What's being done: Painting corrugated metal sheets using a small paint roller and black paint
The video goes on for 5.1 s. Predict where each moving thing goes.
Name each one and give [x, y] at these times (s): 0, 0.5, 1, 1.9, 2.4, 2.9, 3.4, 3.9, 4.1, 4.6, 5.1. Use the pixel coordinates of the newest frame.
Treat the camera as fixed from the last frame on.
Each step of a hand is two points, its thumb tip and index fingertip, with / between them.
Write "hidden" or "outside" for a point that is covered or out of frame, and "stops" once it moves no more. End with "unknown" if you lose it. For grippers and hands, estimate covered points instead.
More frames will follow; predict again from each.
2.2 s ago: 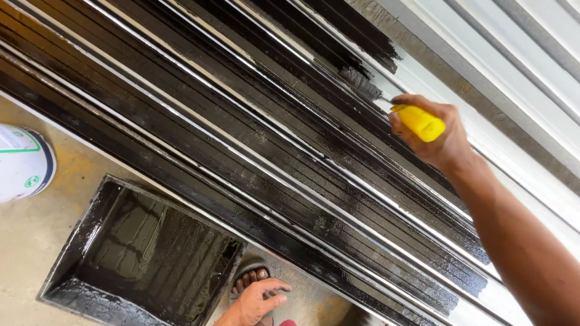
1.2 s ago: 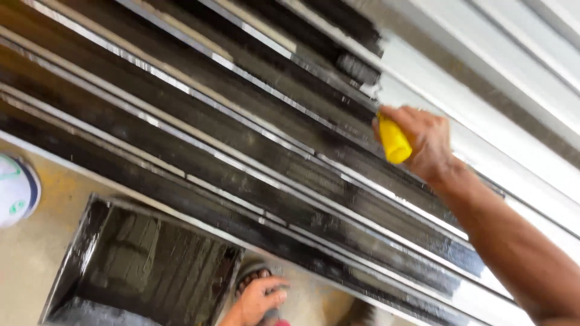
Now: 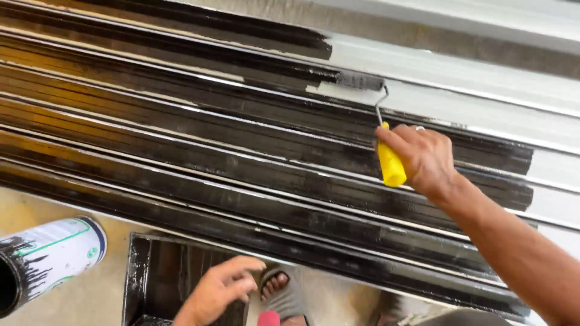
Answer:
small paint roller with yellow handle: [384, 129] [414, 146] [451, 150] [493, 169] [513, 140] [547, 203] outside outside [573, 187] [578, 188] outside
left hand: [254, 288]/[263, 273] [296, 305]/[308, 279] outside [329, 269]/[332, 251] [362, 267]/[360, 246] [350, 261]/[353, 241] [319, 257]/[322, 241] [324, 269]/[327, 249] [318, 272]/[322, 252] [322, 270]/[329, 250] [300, 276]/[305, 251]
right hand: [390, 157]/[376, 139] [416, 162]/[408, 154] [452, 177]/[444, 161] [497, 185]/[490, 171] [474, 164]/[471, 123] [549, 229]/[552, 190] outside outside/[579, 188] outside/[571, 186] outside/[572, 187] outside

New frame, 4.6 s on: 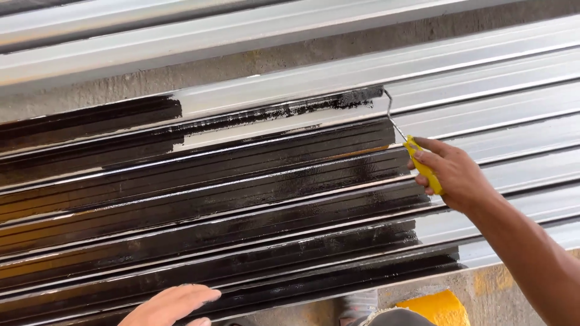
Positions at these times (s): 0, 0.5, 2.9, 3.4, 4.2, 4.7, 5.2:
small paint roller with yellow handle: [411, 143] [436, 132] hidden [455, 74] [403, 81] [374, 86] [354, 90]
left hand: [207, 324]/[220, 297] outside/[216, 300] [75, 201]/[80, 181] [72, 207]/[71, 191] [71, 203]/[71, 179] [74, 200]/[76, 183] [69, 200]/[74, 174]
right hand: [416, 154]/[411, 142] [448, 140]/[439, 134] unknown

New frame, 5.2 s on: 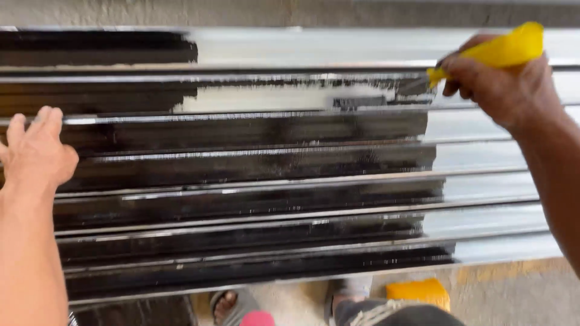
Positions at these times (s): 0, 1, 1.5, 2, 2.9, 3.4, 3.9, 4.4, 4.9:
small paint roller with yellow handle: [438, 74] [372, 65] [340, 63] [298, 67] [207, 52] [169, 62] [163, 159] [156, 150] [172, 149]
left hand: [54, 148]/[58, 116] [50, 153]/[62, 119] [53, 154]/[66, 117] [58, 149]/[66, 111] [63, 139]/[62, 100] [59, 143]/[59, 105] [68, 131]/[71, 106] [71, 133]/[73, 107] [73, 136]/[73, 105]
right hand: [441, 61]/[443, 67] [375, 48]/[380, 45] [339, 46]/[348, 44] [291, 44]/[301, 45] [198, 38]/[209, 32] [154, 42]/[169, 55] [162, 173]/[164, 159] [152, 162]/[156, 153] [163, 151]/[170, 145]

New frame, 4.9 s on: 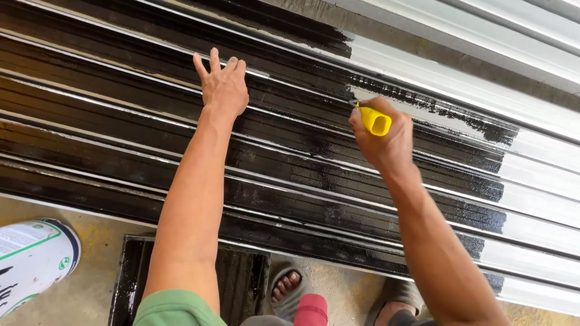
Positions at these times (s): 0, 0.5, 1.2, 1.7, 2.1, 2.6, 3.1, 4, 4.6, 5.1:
small paint roller with yellow handle: [362, 110] [390, 100] [419, 100] [418, 112] [436, 120] [451, 120] [464, 128] [485, 142] [501, 141] [519, 140]
left hand: [233, 87]/[242, 64] [236, 90]/[242, 64] [233, 85]/[241, 72] [234, 80]/[241, 67] [232, 82]/[240, 66] [231, 83]/[239, 66] [230, 83]/[239, 65] [226, 87]/[237, 82] stops
right hand: [356, 110]/[361, 107] [383, 100]/[389, 99] [414, 94]/[417, 98] [414, 116]/[415, 112] [428, 121]/[432, 117] [447, 121]/[448, 120] [457, 131]/[464, 126] [489, 138]/[492, 135] [502, 145]/[505, 141] [525, 134]/[526, 137]

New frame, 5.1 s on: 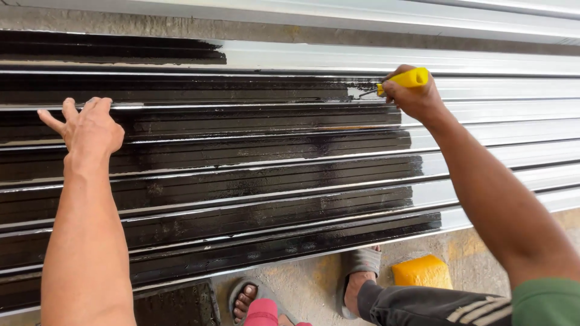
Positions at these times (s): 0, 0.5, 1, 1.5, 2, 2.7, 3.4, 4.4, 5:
small paint roller with yellow handle: [382, 89] [406, 85] [388, 105] [402, 98] [413, 106] [420, 85] [444, 81] [453, 82] [450, 80]
left hand: [95, 128]/[110, 116] [92, 133]/[107, 117] [90, 138]/[111, 118] [92, 137]/[107, 113] [92, 138]/[105, 111] [93, 137]/[107, 109] [96, 136]/[104, 107] [100, 131]/[103, 105] [99, 131]/[100, 103]
right hand: [383, 81]/[385, 84] [407, 83]/[409, 82] [386, 117]/[388, 110] [404, 100]/[405, 94] [414, 110]/[415, 105] [422, 80]/[423, 83] [444, 81]/[446, 80] [459, 74]/[460, 76] [452, 71]/[455, 72]

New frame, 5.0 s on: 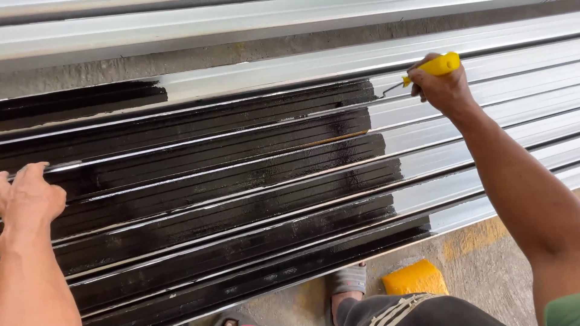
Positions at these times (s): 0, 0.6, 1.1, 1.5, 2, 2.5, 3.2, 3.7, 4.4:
small paint roller with yellow handle: [407, 81] [282, 186] [151, 298] outside outside outside outside [71, 319] [134, 92]
left hand: [44, 197]/[43, 167] outside outside outside outside outside outside unknown

